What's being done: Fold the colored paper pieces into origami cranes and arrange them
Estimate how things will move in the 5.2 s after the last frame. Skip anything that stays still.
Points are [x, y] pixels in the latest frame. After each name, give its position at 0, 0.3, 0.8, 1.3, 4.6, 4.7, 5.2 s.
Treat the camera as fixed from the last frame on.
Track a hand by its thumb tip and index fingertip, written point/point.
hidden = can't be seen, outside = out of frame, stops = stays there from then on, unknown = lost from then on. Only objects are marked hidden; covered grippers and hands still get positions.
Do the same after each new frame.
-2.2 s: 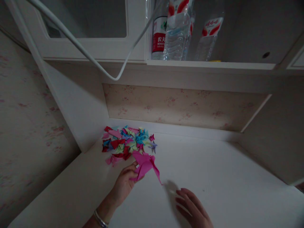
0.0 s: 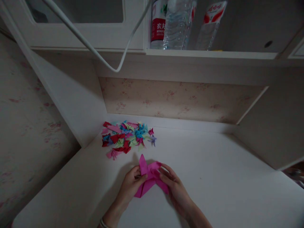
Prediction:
large magenta paper pinwheel: [151, 177] [154, 176] [163, 172] [161, 177] [192, 140] stops
left hand: [149, 174]/[148, 168] [152, 175]/[152, 170] [160, 172]/[158, 168] [156, 175]/[157, 172] unknown
right hand: [163, 174]/[162, 164] [164, 175]/[160, 167] [167, 169]/[164, 165] [165, 175]/[163, 175] [194, 146]/[190, 142] [193, 144]/[190, 140] [194, 149]/[190, 145]

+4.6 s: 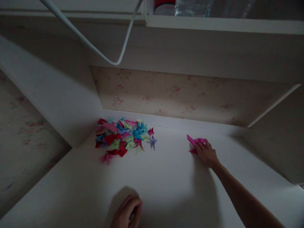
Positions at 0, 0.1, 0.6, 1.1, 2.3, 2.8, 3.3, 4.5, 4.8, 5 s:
small magenta origami crane: [139, 144] [139, 144] [139, 144] [139, 144] [148, 166] [147, 172] [149, 174] [151, 173] [153, 174] [154, 175]
right hand: [198, 150]/[194, 145] [197, 148]/[194, 143] [198, 153]/[194, 148] [182, 143]/[179, 138] [151, 161]/[149, 162] [157, 178]/[155, 171] [150, 186]/[149, 176] [156, 182]/[155, 179] [157, 182]/[157, 181] [158, 182]/[159, 182]

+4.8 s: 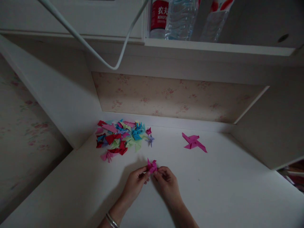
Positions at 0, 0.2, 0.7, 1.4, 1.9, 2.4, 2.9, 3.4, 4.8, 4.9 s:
small magenta origami crane: [152, 167] [153, 167] [194, 157] [204, 161] [203, 158] [200, 156] [198, 156] stops
left hand: [151, 172]/[153, 167] [152, 173]/[153, 167] [151, 173]/[151, 167] [150, 173]/[150, 169] [150, 173]/[150, 171] [151, 173]/[151, 173] [151, 174]/[152, 175] stops
right hand: [156, 172]/[156, 172] [157, 172]/[157, 173] [197, 161]/[197, 162] [206, 165]/[206, 163] [203, 163]/[203, 163] [197, 159]/[198, 161] [195, 160]/[196, 162] [201, 162]/[204, 160] [210, 152]/[208, 150] [207, 155]/[207, 155]

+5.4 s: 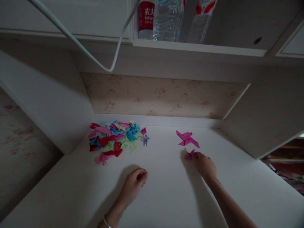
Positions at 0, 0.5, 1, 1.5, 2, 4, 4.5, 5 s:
right hand: [192, 153]/[193, 155] [196, 151]/[195, 154] [193, 153]/[191, 154] [193, 155]/[192, 158] [194, 156]/[193, 159] [197, 151]/[191, 153] [187, 148]/[181, 146] [147, 142]/[148, 137]

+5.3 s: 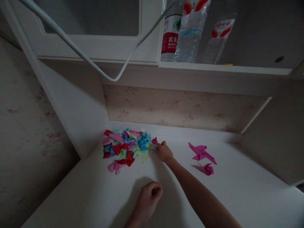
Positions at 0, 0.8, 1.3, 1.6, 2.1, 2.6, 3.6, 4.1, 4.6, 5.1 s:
lavender origami crane: [156, 148] [177, 190] [173, 194] [172, 195] [171, 195] [169, 190] [172, 194] [175, 189] [229, 177] [223, 173]
left hand: [161, 190]/[163, 192] [165, 190]/[165, 190] [168, 193]/[167, 192] [170, 195]/[168, 194] [169, 195]/[168, 195] [167, 191]/[166, 190] [169, 196]/[169, 197] [171, 199]/[171, 195] [163, 190]/[163, 187] [162, 187]/[162, 186]
right hand: [156, 149]/[155, 146] [183, 184]/[182, 192] [178, 186]/[179, 199] [177, 188]/[179, 203] [181, 189]/[175, 187] [180, 200]/[177, 192] [174, 214]/[179, 197] [183, 200]/[178, 194] [239, 182]/[236, 178] [232, 177]/[225, 171]

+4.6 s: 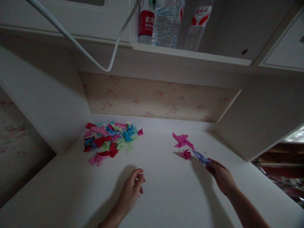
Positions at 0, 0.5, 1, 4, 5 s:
lavender origami crane: [202, 159] [198, 157] [196, 156] [194, 157] [193, 158]
right hand: [209, 162]/[207, 159] [205, 159]/[200, 154] [201, 155]/[201, 152] [200, 160]/[196, 155] [193, 157]/[191, 160]

